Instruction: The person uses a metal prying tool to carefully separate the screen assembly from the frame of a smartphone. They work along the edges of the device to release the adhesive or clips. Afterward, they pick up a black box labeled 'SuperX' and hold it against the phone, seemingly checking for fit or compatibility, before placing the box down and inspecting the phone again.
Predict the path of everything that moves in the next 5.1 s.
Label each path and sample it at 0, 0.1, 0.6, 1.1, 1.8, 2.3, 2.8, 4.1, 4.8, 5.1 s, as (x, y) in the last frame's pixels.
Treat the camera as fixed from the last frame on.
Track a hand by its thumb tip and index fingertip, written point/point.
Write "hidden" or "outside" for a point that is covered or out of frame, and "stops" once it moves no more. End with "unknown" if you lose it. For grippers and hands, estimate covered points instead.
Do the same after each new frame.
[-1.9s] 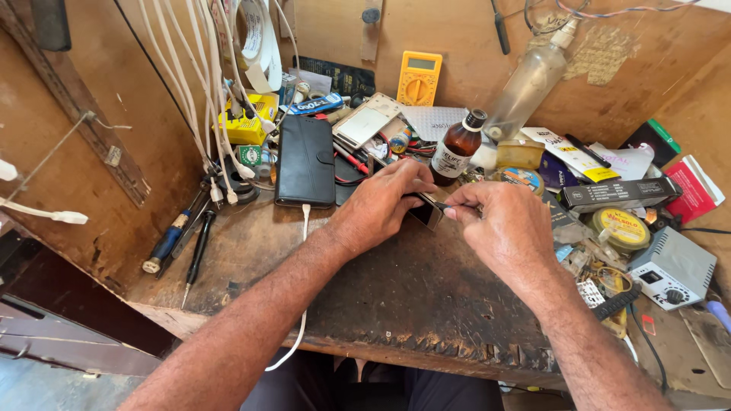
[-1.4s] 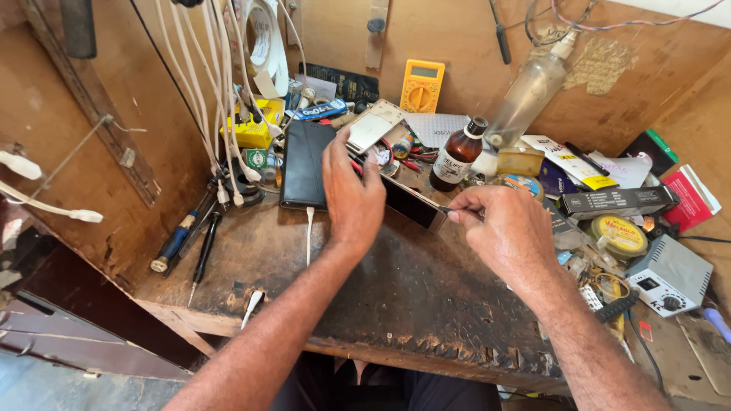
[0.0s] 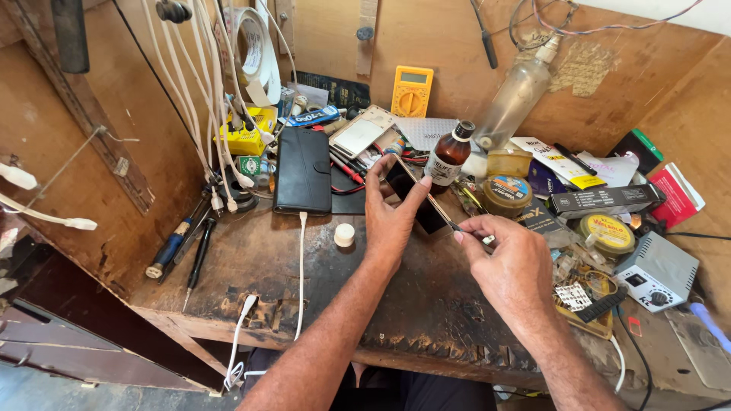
metal prying blade tool: (471, 233) (471, 233) (470, 236) (469, 236) (466, 237) (463, 240) (473, 221) (447, 207) (445, 205) (440, 202)
left hand: (426, 183)/(391, 157) (426, 184)/(390, 156) (429, 216)/(383, 158) (434, 223)/(384, 160) (432, 217)/(383, 160) (433, 213)/(380, 158) (438, 211)/(382, 157) stops
right hand: (458, 236)/(465, 229) (457, 236)/(464, 229) (455, 238)/(462, 230) (454, 238)/(460, 229) (450, 238)/(455, 230) (451, 237)/(456, 227) (459, 222)/(462, 205) (444, 206)/(444, 198) (443, 207)/(442, 201) (446, 199)/(444, 190)

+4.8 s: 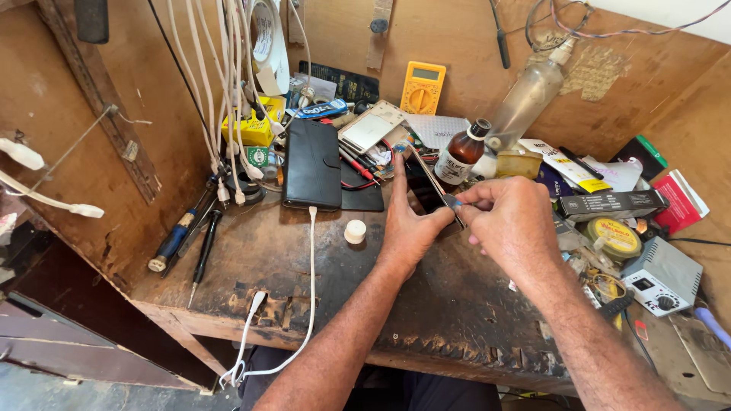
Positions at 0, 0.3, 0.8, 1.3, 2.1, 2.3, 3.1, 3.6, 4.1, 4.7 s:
metal prying blade tool: (461, 205) (457, 202) (458, 200) (452, 197) (457, 200) (455, 197) (454, 191) (457, 196) (461, 205) (475, 209)
left hand: (450, 212)/(394, 153) (453, 210)/(397, 152) (453, 211)/(407, 151) (457, 208)/(405, 152) (460, 210)/(411, 153) (464, 211)/(411, 156) (462, 211)/(410, 156) (460, 208)/(401, 148) (459, 213)/(408, 141) (463, 213)/(420, 136)
right hand: (460, 208)/(459, 201) (463, 200)/(462, 190) (467, 197)/(460, 188) (465, 195)/(456, 189) (460, 198)/(460, 186) (456, 198)/(458, 186) (454, 195)/(455, 184) (458, 198)/(459, 187) (464, 206)/(461, 197) (471, 212)/(471, 204)

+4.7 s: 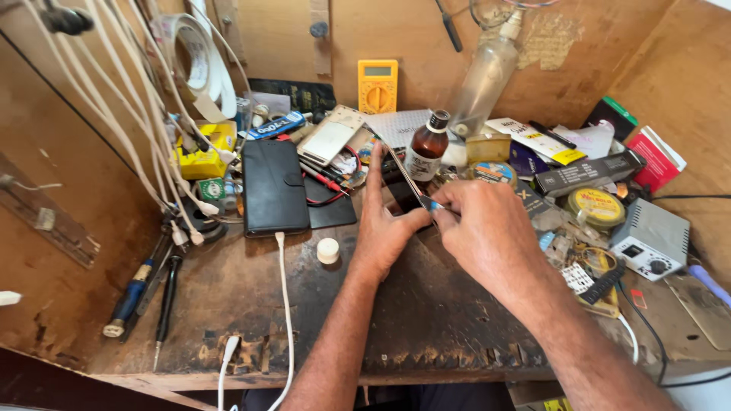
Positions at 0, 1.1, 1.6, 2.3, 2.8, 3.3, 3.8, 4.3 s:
metal prying blade tool: (440, 208) (435, 196) (439, 201) (420, 184) (417, 180) (413, 176) stops
left hand: (430, 213)/(373, 140) (429, 209)/(364, 146) (431, 212)/(365, 147) (427, 206)/(360, 148) stops
right hand: (436, 211)/(435, 203) (429, 200)/(428, 184) (434, 203)/(432, 189) (418, 190)/(417, 176) (415, 185)/(413, 171) (416, 182)/(414, 169) (410, 181)/(409, 166) (412, 178)/(409, 164)

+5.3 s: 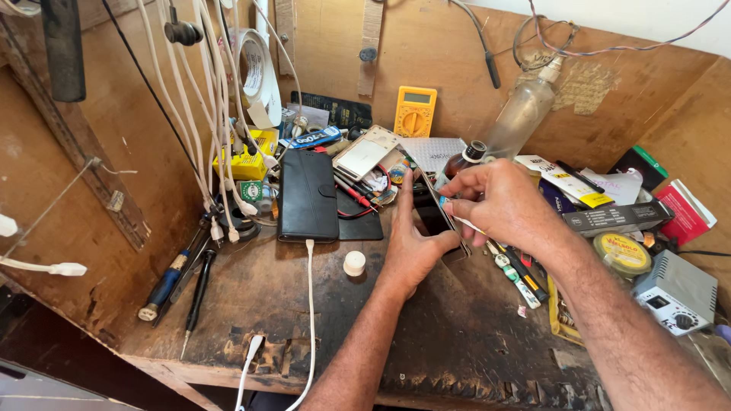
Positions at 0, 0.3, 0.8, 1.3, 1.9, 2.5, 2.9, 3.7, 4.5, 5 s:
metal prying blade tool: (460, 219) (455, 216) (454, 221) (462, 224) (454, 207) (459, 219) (459, 218) (448, 207) (442, 200) hidden
right hand: (449, 208)/(446, 198) (450, 210)/(444, 198) (454, 220)/(452, 207) (459, 224)/(460, 211) (452, 207)/(454, 192) (462, 223)/(462, 206) (461, 221)/(460, 208) (451, 208)/(451, 194) (448, 203)/(449, 192) (447, 204)/(443, 193)

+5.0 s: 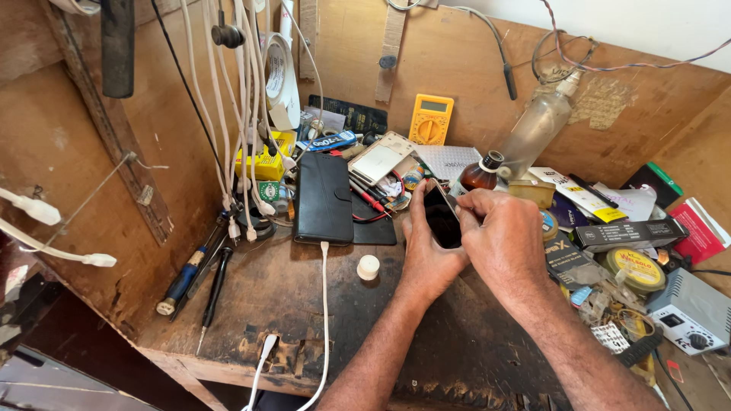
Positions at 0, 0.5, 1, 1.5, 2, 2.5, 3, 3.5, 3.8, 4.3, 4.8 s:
metal prying blade tool: hidden hidden hidden hidden (488, 259) (482, 269) (491, 290) stops
flat black SuperX pack: (569, 260) (569, 260) (569, 260) (569, 260) (569, 260) (569, 260) (563, 260) (580, 261) (643, 242) (558, 198) (528, 190)
left hand: (480, 242)/(418, 182) (480, 240)/(418, 181) (482, 243)/(418, 183) (480, 242)/(420, 182) (466, 247)/(411, 183) (449, 246)/(403, 188) (446, 244)/(400, 189) (452, 247)/(408, 188) (452, 245)/(408, 190) (463, 255)/(414, 175) (469, 249)/(411, 177)
right hand: (464, 213)/(460, 202) (461, 210)/(458, 199) (459, 208)/(457, 198) (463, 214)/(465, 204) (486, 264)/(488, 255) (482, 271)/(489, 262) (533, 274)/(598, 252) (586, 255)/(604, 249) (631, 277)/(628, 277) (529, 232)/(528, 231) (479, 228)/(487, 223)

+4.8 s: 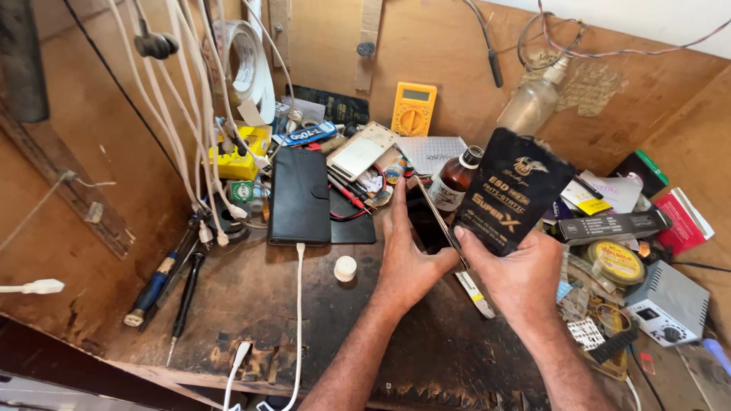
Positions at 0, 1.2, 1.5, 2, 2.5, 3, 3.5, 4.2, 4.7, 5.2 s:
gold smartphone with black screen: (434, 226) (433, 224) (435, 226) (434, 227) (440, 231) (436, 232) (431, 238) (430, 243) stops
flat black SuperX pack: (513, 193) (477, 181) (470, 170) (453, 151) (512, 142) (522, 150) (514, 164) (501, 155) (494, 151) (489, 150)
left hand: (453, 252)/(393, 178) (460, 256)/(399, 180) (461, 257)/(400, 180) (459, 261)/(401, 183) (454, 265)/(405, 189) (463, 253)/(392, 181) (455, 250)/(394, 186) stops
right hand: (463, 232)/(471, 226) (448, 214)/(453, 202) (443, 204)/(447, 195) (434, 187)/(437, 178) (451, 193)/(455, 189) (455, 198)/(460, 198) (454, 203)/(459, 198) (450, 202)/(454, 202) (448, 203)/(453, 193) (448, 203)/(453, 191)

